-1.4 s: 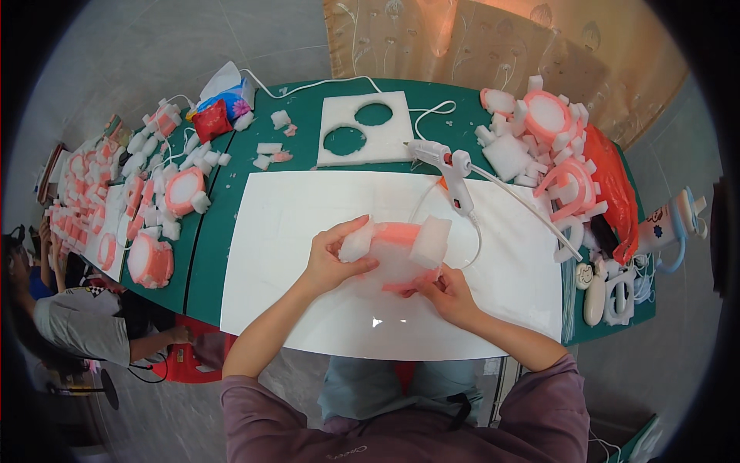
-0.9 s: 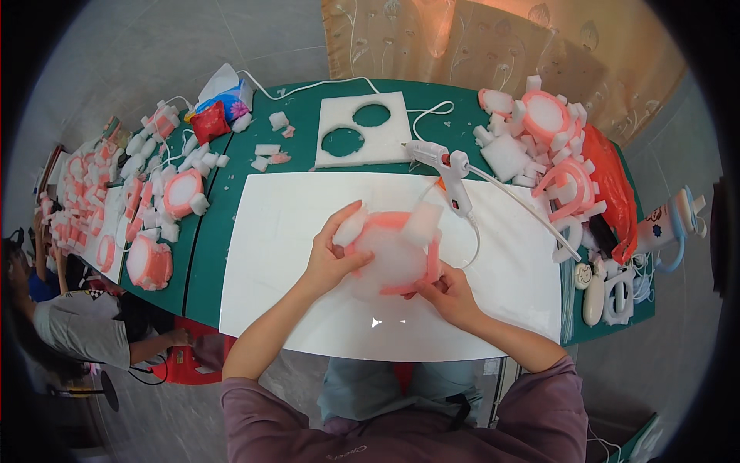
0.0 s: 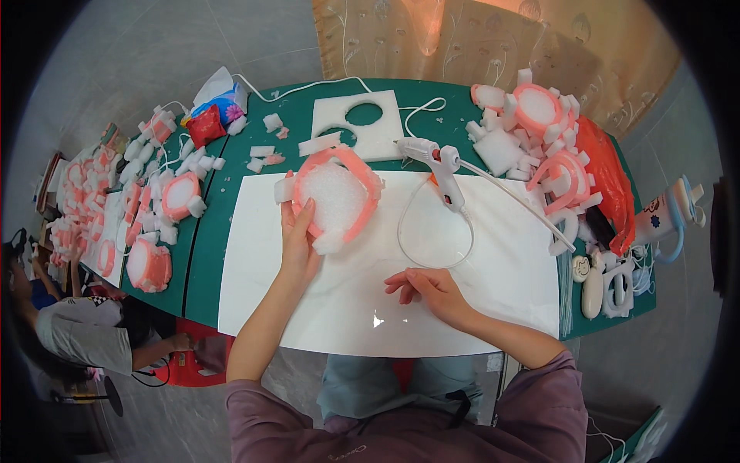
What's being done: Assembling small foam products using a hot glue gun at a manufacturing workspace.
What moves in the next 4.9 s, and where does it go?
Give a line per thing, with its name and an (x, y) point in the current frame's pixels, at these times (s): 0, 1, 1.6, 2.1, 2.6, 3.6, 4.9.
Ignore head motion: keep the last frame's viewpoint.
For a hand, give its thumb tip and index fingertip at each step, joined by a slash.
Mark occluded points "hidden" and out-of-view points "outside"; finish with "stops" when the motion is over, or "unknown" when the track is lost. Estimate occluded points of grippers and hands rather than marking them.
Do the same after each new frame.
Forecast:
pink foam ring with white blocks: (332, 199) (369, 233) (384, 252) (407, 305) (403, 274) (395, 234) (392, 214)
left hand: (311, 200)/(294, 176) (347, 235)/(319, 186) (364, 268)/(351, 223) (382, 331)/(383, 314) (375, 284)/(368, 259) (371, 269)/(341, 191) (275, 196)/(258, 165)
right hand: (409, 271)/(388, 283) (404, 276)/(392, 265) (401, 281)/(399, 274) (413, 289)/(401, 263) (409, 280)/(401, 257) (416, 262)/(415, 246) (423, 229)/(432, 210)

